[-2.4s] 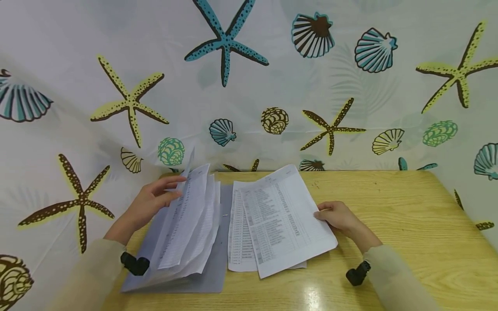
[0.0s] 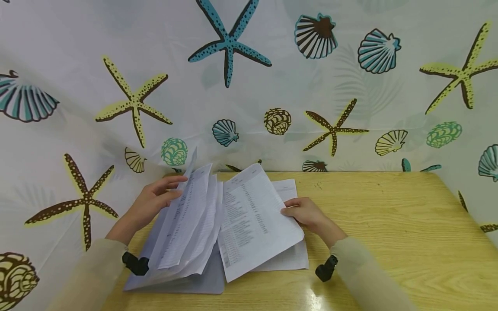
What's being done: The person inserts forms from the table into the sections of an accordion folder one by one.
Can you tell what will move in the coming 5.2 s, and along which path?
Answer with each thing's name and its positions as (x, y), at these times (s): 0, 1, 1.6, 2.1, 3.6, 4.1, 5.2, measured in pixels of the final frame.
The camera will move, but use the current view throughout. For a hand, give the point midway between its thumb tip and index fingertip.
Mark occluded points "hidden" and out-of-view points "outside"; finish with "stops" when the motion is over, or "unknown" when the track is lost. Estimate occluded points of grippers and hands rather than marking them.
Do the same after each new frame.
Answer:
printed paper form: (256, 221) (239, 223) (231, 224) (227, 225) (223, 228) stops
right hand: (265, 205) (251, 212) (243, 216) (240, 215) (230, 215) (225, 218) (216, 219)

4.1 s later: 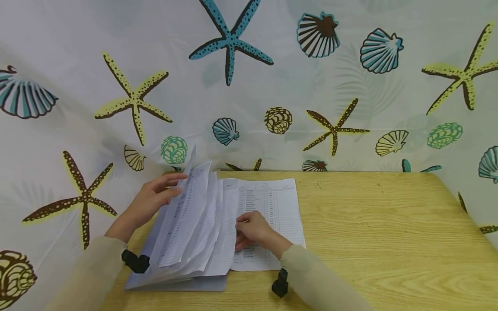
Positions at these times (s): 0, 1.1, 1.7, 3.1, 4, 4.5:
right hand: (224, 217) (216, 218) (213, 217) (217, 216) (274, 193) (287, 192)

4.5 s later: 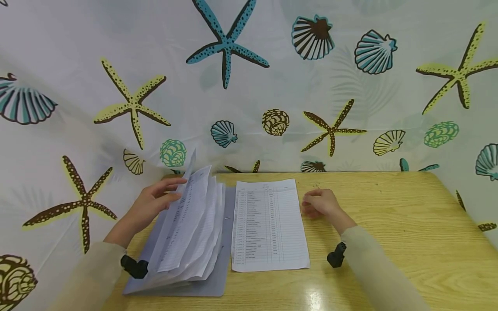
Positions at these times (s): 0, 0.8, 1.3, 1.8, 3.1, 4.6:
printed paper form: (268, 225) (269, 224) (272, 224) (276, 221) (278, 216) (271, 222)
right hand: (285, 193) (281, 200) (282, 198) (285, 196) (283, 187) (275, 190)

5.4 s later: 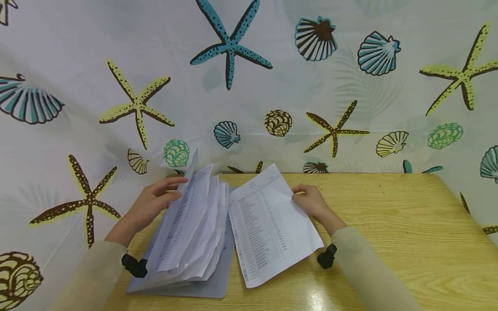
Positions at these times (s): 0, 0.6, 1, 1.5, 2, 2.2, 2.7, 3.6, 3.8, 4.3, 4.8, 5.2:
printed paper form: (273, 225) (269, 227) (263, 226) (258, 227) (254, 227) (253, 227) (248, 227) (239, 228) (238, 230) (236, 231) (233, 231) (232, 232)
right hand: (275, 191) (270, 192) (267, 193) (263, 195) (261, 195) (261, 195) (258, 197) (251, 200) (250, 201) (247, 202) (244, 203) (242, 204)

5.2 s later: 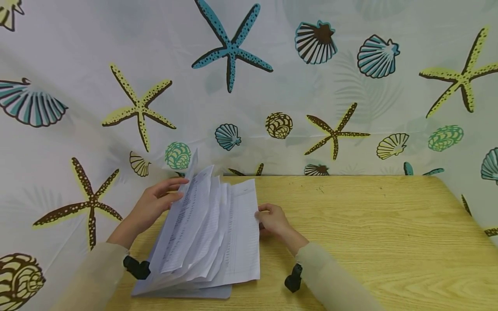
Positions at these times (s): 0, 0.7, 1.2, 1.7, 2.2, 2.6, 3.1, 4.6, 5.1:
lavender accordion folder: (188, 239) (188, 240) (188, 240) (187, 240) (187, 241) (187, 241) (187, 241) (194, 243) (197, 244)
right hand: (243, 206) (237, 209) (235, 211) (233, 211) (230, 212) (228, 212) (225, 213) (224, 214) (239, 209)

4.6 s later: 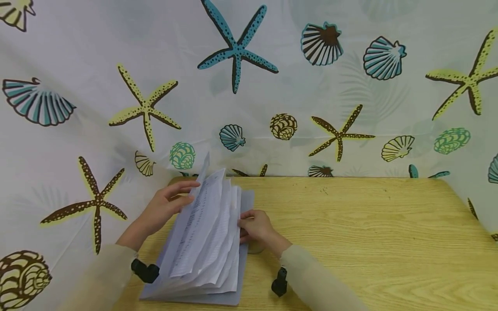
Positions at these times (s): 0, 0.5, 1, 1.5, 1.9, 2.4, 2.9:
lavender accordion folder: (198, 243) (200, 244) (204, 243) stops
left hand: (189, 187) (203, 194) (216, 201) (225, 204) (231, 209) (237, 202) (238, 178)
right hand: (227, 215) (242, 210) (255, 204) (268, 198) (280, 194) (287, 190) (289, 182)

